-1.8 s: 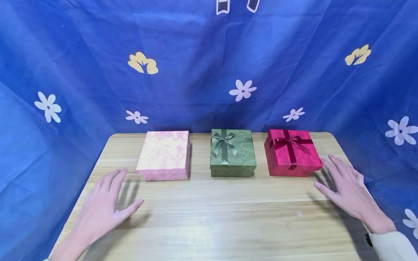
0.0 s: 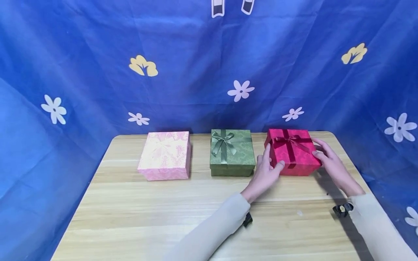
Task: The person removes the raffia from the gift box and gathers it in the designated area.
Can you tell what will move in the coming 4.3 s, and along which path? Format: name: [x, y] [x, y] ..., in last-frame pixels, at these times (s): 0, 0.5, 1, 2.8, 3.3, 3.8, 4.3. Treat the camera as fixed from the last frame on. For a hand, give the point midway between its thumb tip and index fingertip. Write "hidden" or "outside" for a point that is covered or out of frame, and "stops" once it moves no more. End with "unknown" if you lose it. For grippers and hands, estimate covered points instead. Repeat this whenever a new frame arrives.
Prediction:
red gift box lid with ribbon: [293, 149] [294, 149] [296, 145] [329, 175] [313, 190] [304, 196] [299, 197]
left hand: [267, 151] [266, 141] [266, 139] [278, 165] [282, 182] [277, 197] [272, 199]
right hand: [304, 144] [301, 142] [304, 140] [335, 176] [330, 188] [319, 197] [312, 197]

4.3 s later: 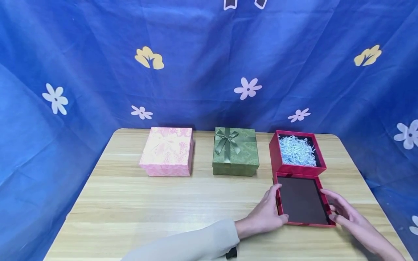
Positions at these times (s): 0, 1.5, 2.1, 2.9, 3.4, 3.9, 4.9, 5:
clump of light blue raffia: [297, 151] [297, 151] [293, 151] [290, 149] [289, 148] [293, 147] [326, 130] [331, 128]
left hand: [275, 200] [277, 159] [280, 148] stops
right hand: [315, 201] [305, 151] [280, 143] [273, 147] [271, 148] [277, 143] [318, 120] [323, 118]

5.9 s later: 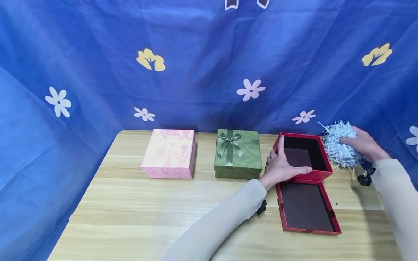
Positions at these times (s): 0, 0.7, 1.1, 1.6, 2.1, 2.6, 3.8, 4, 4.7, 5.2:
left hand: [286, 150] [286, 150] [284, 149] [283, 148] [282, 146] [256, 136] [208, 137] stops
right hand: [336, 133] [337, 135] [338, 139] [338, 145] [320, 147] [297, 145] [248, 144] [246, 145] [246, 144] [247, 141]

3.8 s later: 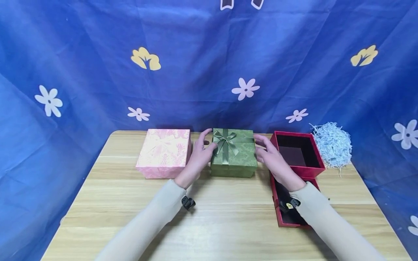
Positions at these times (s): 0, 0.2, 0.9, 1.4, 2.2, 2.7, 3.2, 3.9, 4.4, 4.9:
green gift box lid with bow: [234, 148] [233, 148] [234, 148] [234, 146] [237, 142] [239, 146] [240, 150] [251, 165] [243, 192] [236, 198]
left hand: [204, 136] [204, 137] [204, 137] [204, 136] [203, 133] [206, 148] [205, 152] [205, 163] [205, 186] [203, 201]
right hand: [243, 142] [241, 144] [242, 142] [242, 140] [249, 135] [252, 145] [255, 153] [261, 172] [261, 186] [249, 200]

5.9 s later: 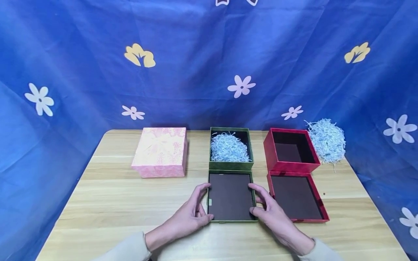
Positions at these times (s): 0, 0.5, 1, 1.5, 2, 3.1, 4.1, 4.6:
clump of light blue raffia: [229, 148] [229, 148] [229, 148] [229, 148] [224, 147] [220, 147] [224, 146] [230, 141]
left hand: [202, 201] [199, 194] [195, 169] [198, 149] [204, 144] stops
right hand: [238, 198] [240, 191] [240, 163] [229, 139] [214, 143] [206, 148] [209, 145] [220, 135]

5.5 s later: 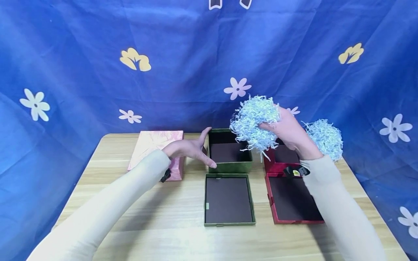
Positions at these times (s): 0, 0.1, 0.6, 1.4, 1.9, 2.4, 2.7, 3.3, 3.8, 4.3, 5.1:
clump of light blue raffia: [255, 123] [262, 123] [307, 121] [338, 145] [335, 158] stops
right hand: [248, 116] [255, 116] [300, 115] [334, 138] [328, 151] [333, 152] [337, 151] [340, 153] [322, 151] [281, 148] [202, 154]

